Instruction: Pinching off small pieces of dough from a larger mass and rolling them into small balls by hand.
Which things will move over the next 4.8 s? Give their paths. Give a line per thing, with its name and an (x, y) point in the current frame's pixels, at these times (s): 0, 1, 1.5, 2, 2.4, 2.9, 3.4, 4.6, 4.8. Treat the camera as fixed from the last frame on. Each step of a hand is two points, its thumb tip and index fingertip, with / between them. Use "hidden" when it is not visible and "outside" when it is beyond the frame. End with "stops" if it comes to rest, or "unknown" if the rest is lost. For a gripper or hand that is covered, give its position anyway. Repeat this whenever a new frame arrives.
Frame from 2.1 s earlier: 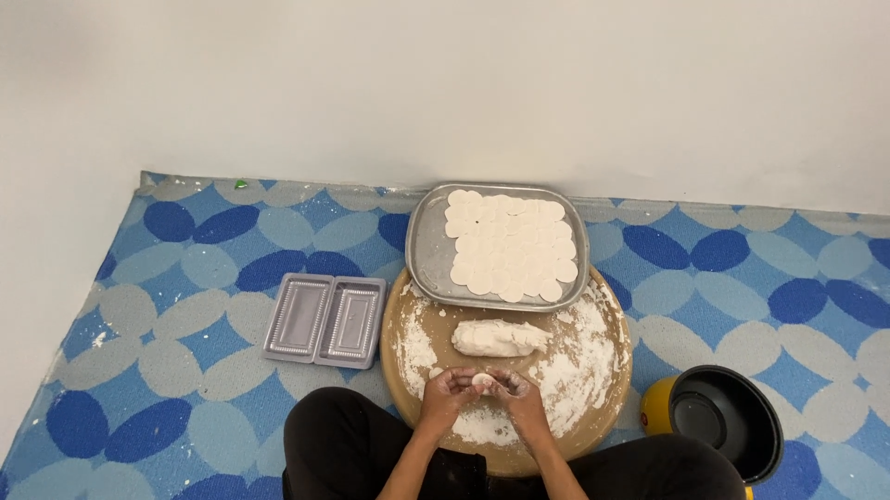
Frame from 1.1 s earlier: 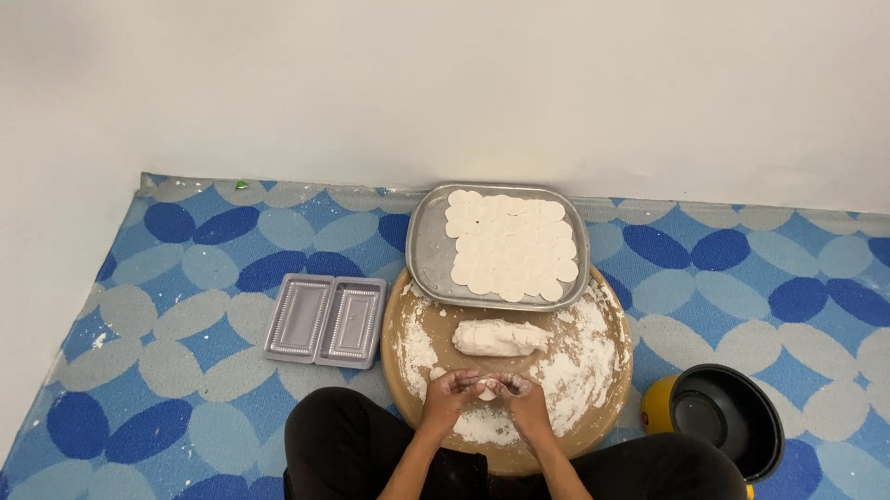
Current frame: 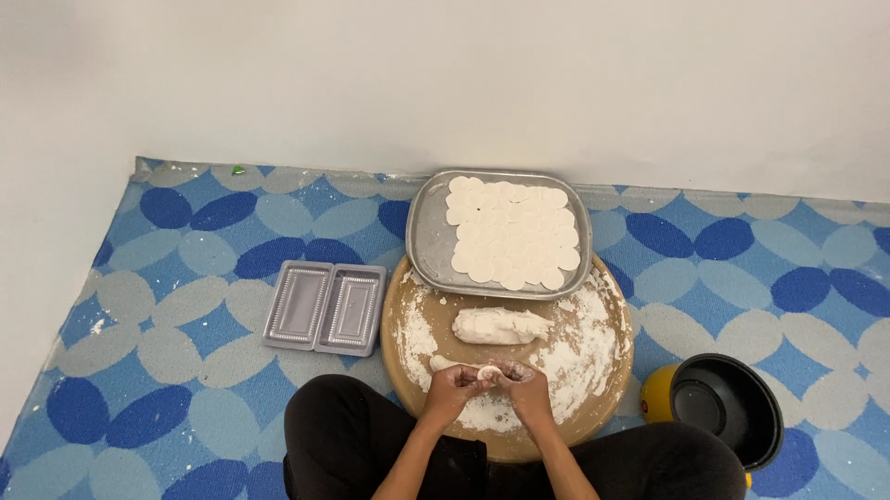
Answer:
left hand: (490, 387)/(485, 383) (474, 371)/(476, 371) (482, 376)/(482, 373) (484, 376)/(483, 370) (482, 374)/(481, 366) (478, 370)/(479, 368) (482, 374)/(481, 365) (476, 367)/(476, 364) (477, 368)/(478, 353)

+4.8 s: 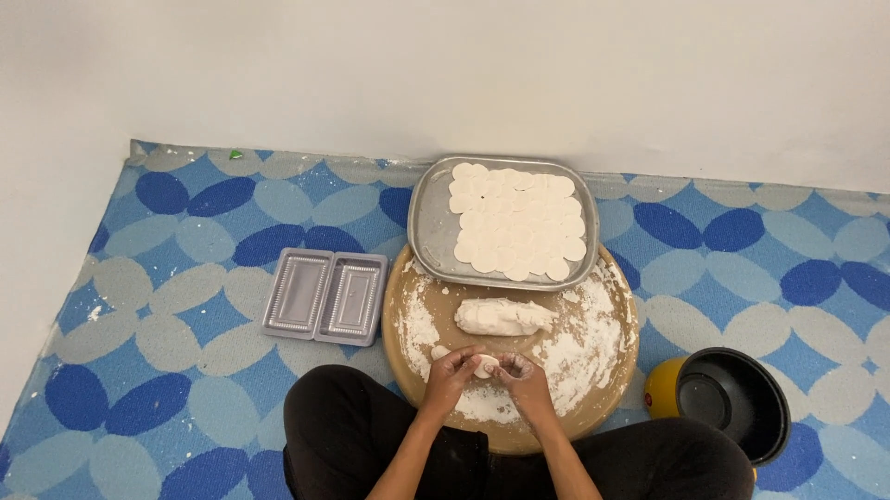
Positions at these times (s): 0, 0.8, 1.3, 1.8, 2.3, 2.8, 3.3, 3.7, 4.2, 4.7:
left hand: (479, 361)/(480, 346) (482, 370)/(480, 354) (483, 369)/(481, 355) (484, 363)/(488, 361) (480, 361)/(480, 358) (486, 368)/(483, 358) (488, 371)/(487, 365) (490, 369)/(487, 351) stops

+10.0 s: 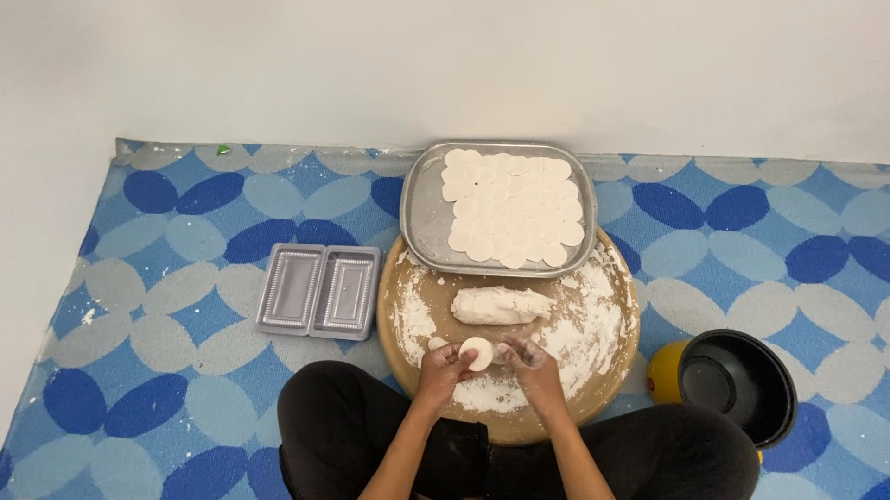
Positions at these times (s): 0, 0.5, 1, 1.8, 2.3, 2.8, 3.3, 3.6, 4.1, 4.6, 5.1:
small dough ball flattened into a disc: (476, 353) (483, 357) (480, 354) (452, 217) (438, 200) stops
thin dough log: hidden hidden hidden (475, 374) (469, 356) (468, 342) (460, 342) (462, 342) (458, 344) (465, 347) (465, 347)
small pinched lump of dough: hidden hidden hidden hidden hidden hidden hidden hidden (517, 336) (510, 336) (466, 321)
left hand: (474, 355)/(476, 351) (480, 356)/(479, 353) (478, 354)/(476, 348) (441, 246)/(433, 218) (499, 373)/(497, 328) (478, 360)/(498, 334) (487, 360)/(495, 332) (482, 355)/(495, 330) (486, 352)/(498, 325) (495, 358)/(499, 315) (474, 330)/(475, 318)
right hand: (504, 352)/(504, 339) (490, 363)/(491, 347) (497, 347)/(494, 340) (513, 367)/(516, 364) (498, 380)/(506, 357) (506, 353)/(506, 339) (505, 344)/(505, 341) (502, 350)/(509, 337) (525, 345)/(526, 337) (519, 348)/(523, 333) (507, 356)/(508, 340)

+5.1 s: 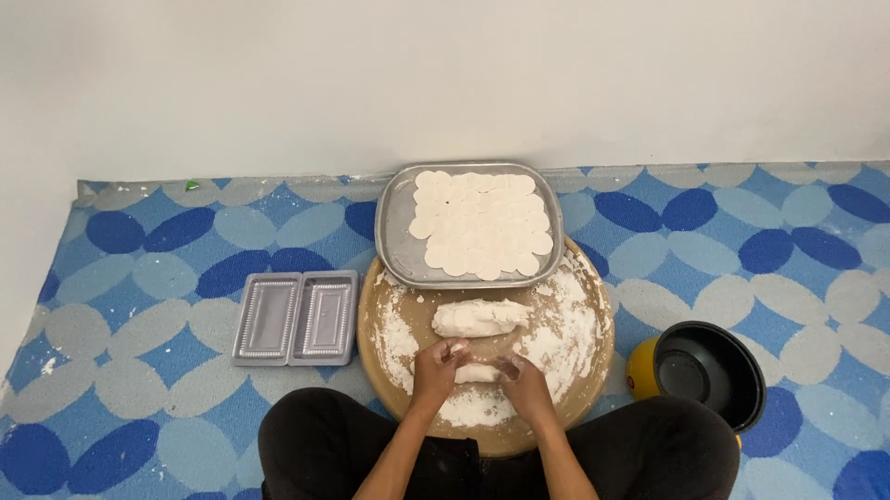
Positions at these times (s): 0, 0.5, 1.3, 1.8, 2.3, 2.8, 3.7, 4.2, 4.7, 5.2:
thin dough log: (467, 372) (466, 368) (452, 370) (456, 362) (456, 362) (456, 362) (456, 362) (456, 362) (456, 362) (462, 345)
small pinched lump of dough: (458, 347) hidden hidden (464, 354) (481, 362) (476, 362) (454, 359) (462, 363) (471, 366) (520, 362)
left hand: (466, 355)/(466, 343) (471, 366)/(470, 345) (484, 374)/(485, 356) (464, 354)/(468, 345) (472, 358)/(480, 347) (477, 365)/(481, 356) (454, 344)/(452, 331) (411, 338)/(422, 360) (439, 334)/(482, 334) (482, 369)/(484, 346)
right hand: (500, 378)/(499, 362) (492, 381)/(495, 363) (506, 368)/(507, 361) (500, 368)/(501, 359) (491, 370)/(491, 351) (476, 382)/(488, 354) (508, 384)/(509, 351) (505, 372)/(509, 352) (471, 371)/(470, 341) (538, 346)/(522, 360)

